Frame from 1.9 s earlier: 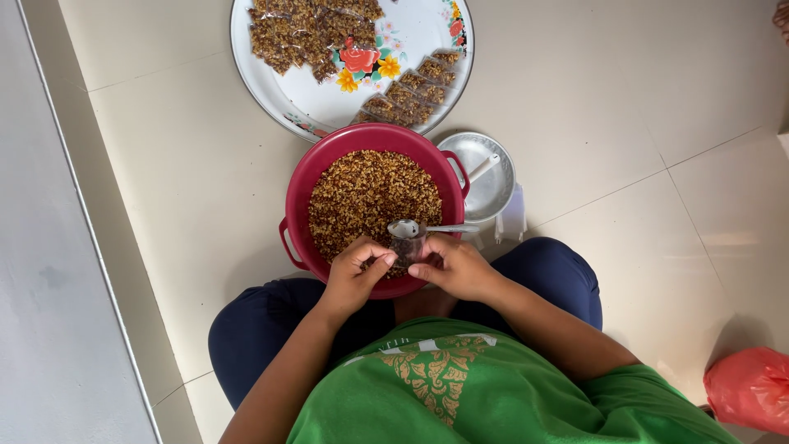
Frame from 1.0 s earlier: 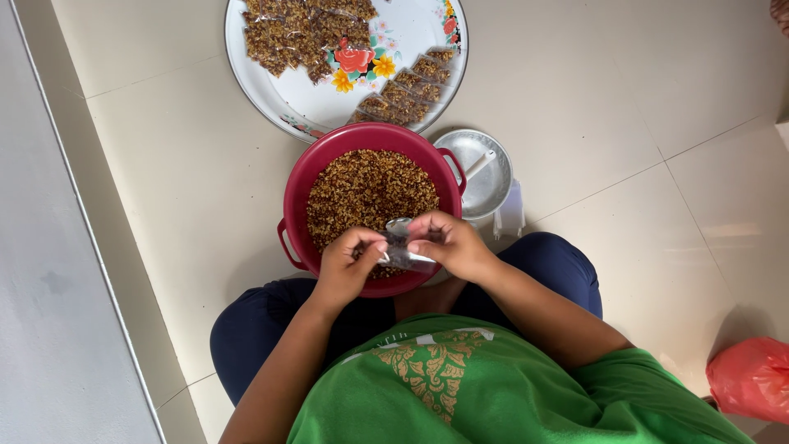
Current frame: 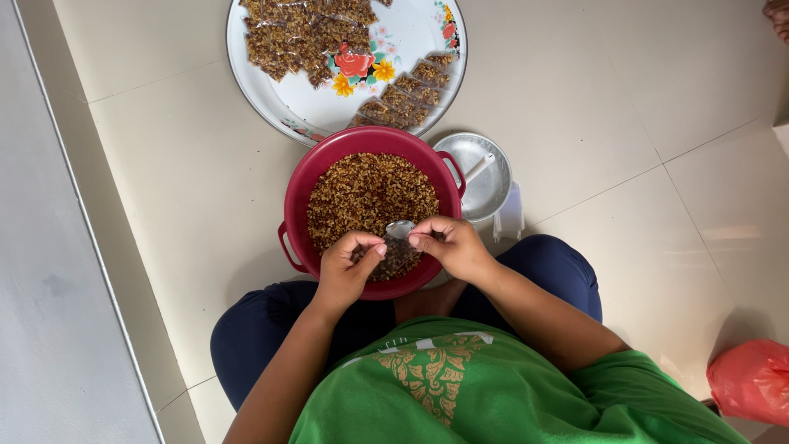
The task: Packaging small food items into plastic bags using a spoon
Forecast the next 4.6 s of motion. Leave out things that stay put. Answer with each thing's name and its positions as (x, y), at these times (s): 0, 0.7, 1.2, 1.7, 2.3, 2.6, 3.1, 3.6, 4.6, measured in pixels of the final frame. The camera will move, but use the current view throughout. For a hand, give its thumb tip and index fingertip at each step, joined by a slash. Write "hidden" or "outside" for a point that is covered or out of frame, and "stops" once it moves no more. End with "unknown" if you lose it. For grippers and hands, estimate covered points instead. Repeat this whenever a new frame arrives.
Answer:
small clear plastic bag: (397, 257) (404, 272) (400, 268) (390, 255) (387, 252) (383, 251) (377, 244) (385, 250) (383, 253)
left hand: (383, 246)/(381, 241) (397, 261)/(394, 244) (393, 265)/(390, 252) (384, 249)/(378, 248) (388, 253)/(391, 225) (369, 247)/(372, 241) (375, 260)/(388, 213) (397, 255)/(402, 231) (409, 260)/(402, 239)
right hand: (410, 239)/(409, 238) (400, 252)/(406, 248) (397, 260)/(402, 256) (395, 249)/(394, 245) (398, 248)/(400, 250) (392, 252)/(394, 243) (396, 257)/(389, 252) (393, 266)/(389, 249) (400, 264)/(390, 250)

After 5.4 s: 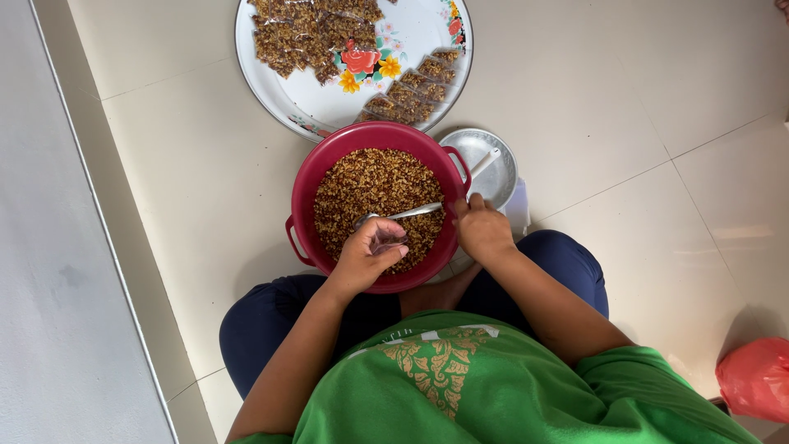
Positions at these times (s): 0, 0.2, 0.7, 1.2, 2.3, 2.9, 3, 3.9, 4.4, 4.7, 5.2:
small clear plastic bag: (388, 243) (388, 244) (379, 238) (370, 228) (371, 232) (375, 235) (378, 236) (392, 240) stops
metal spoon: (402, 215) (401, 215) (405, 214) (400, 219) (411, 221) (444, 188) (451, 181) (446, 185) (445, 182) (443, 181) (438, 181)
left hand: (406, 250)/(401, 232) (406, 251)/(401, 233) (399, 243)/(392, 225) (390, 234)/(382, 215) (390, 238)/(381, 219) (393, 244)/(385, 226) (394, 245)/(388, 227) (406, 254)/(403, 235) stops
right hand: (455, 223)/(462, 208) (443, 213)/(437, 192) (442, 210)/(432, 196) (431, 218)/(427, 213) (429, 200)/(422, 209) (479, 159)/(469, 170) (491, 149)/(481, 160) (480, 141)/(474, 154) (473, 141)/(468, 154) (470, 140)/(465, 153) (457, 145)/(453, 158)

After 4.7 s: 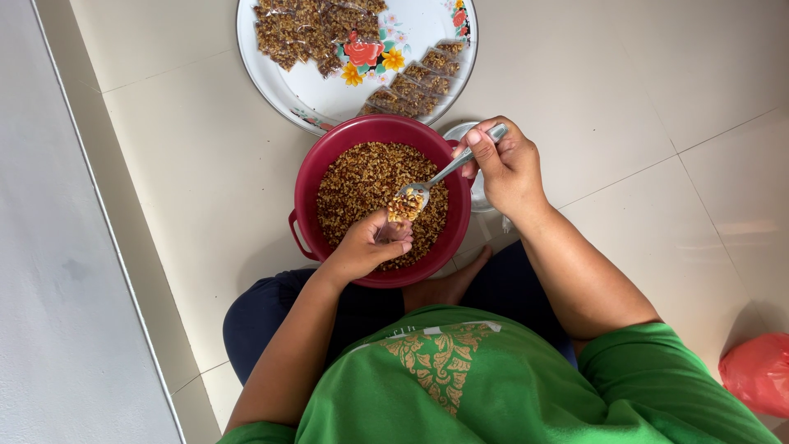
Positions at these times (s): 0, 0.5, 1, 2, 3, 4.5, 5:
metal spoon: (445, 171) (442, 171) (424, 203) (416, 188) (441, 176) (435, 177) (430, 181)
left hand: (409, 246)/(408, 229) (407, 247)/(407, 227) (402, 239)/(402, 222) (395, 260)/(388, 238) (403, 263)/(401, 237) stops
right hand: (472, 131)/(467, 144) (460, 136)/(455, 149) (445, 190)/(437, 192) (439, 172)/(430, 177) (476, 132)/(474, 137) (456, 136)/(452, 134) (448, 146)/(445, 141)

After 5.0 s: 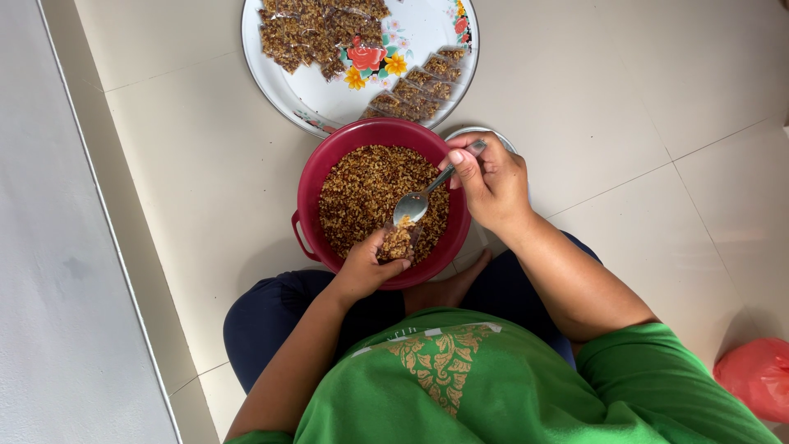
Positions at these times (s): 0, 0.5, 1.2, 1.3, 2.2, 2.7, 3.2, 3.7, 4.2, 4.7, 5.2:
small clear plastic bag: (396, 244) (396, 244) (370, 231) (371, 233) (382, 239) (390, 241) stops
metal spoon: (436, 184) (416, 222) (426, 189) (421, 196) (444, 193) (458, 181) (452, 187) (449, 188) (447, 189) (441, 195) (423, 228)
left hand: (410, 264)/(407, 236) (414, 259)/(409, 235) (383, 239)/(382, 222) (382, 241)/(382, 224) (384, 247)/(383, 231) (390, 251)/(390, 234) (396, 254)/(396, 234) (393, 255)/(391, 237) (397, 257)/(395, 238) stops
right hand: (455, 150)/(451, 145) (435, 222)/(420, 217) (462, 181)/(451, 182) (453, 186)/(443, 187) (474, 169)/(465, 175) (496, 143)/(488, 148) (485, 151)/(479, 155) (482, 155)/(477, 159) (479, 158)/(473, 161) (470, 167)/(465, 171) (438, 222)/(425, 221)

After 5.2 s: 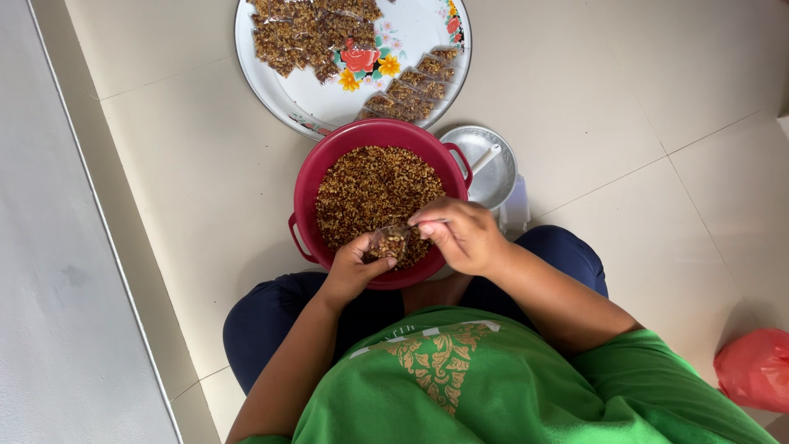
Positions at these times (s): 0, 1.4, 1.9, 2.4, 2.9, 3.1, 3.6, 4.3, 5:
metal spoon: hidden (442, 214) (415, 223) stops
left hand: (396, 260)/(393, 240) (390, 258)/(388, 226) (408, 267)/(407, 245) (404, 263)/(401, 250) (404, 260)/(401, 243) (400, 260)/(399, 234) (390, 239)/(390, 235) (393, 230)/(393, 222) (395, 245)/(393, 235)
right hand: (430, 220)/(416, 219) (475, 216)/(472, 211) (401, 235)/(393, 229) (405, 227)/(397, 223) (401, 235)/(395, 227) (403, 231)/(397, 224) (399, 246)/(395, 235) (401, 229)/(399, 230) (394, 249)/(396, 232)

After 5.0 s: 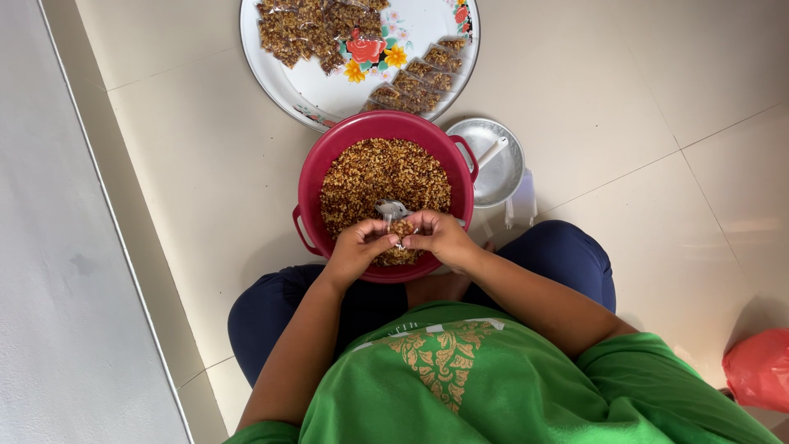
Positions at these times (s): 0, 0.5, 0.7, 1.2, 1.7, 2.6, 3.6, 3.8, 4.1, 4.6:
left hand: (398, 237)/(396, 227) (395, 239)/(396, 241) (396, 236)/(398, 241) (394, 240)/(394, 231) (391, 235)/(392, 227) (388, 218)/(387, 216) (394, 217)/(389, 216) (393, 218)/(390, 216) (397, 223)/(393, 220) (402, 243)/(394, 219)
right hand: (397, 242)/(400, 224) (395, 244)/(393, 239) (400, 241)/(398, 239) (399, 240)/(399, 236) (404, 229)/(400, 226) (394, 244)/(394, 232) (401, 238)/(404, 235) (401, 242)/(407, 238) (401, 237)/(396, 215) (407, 228)/(407, 231)

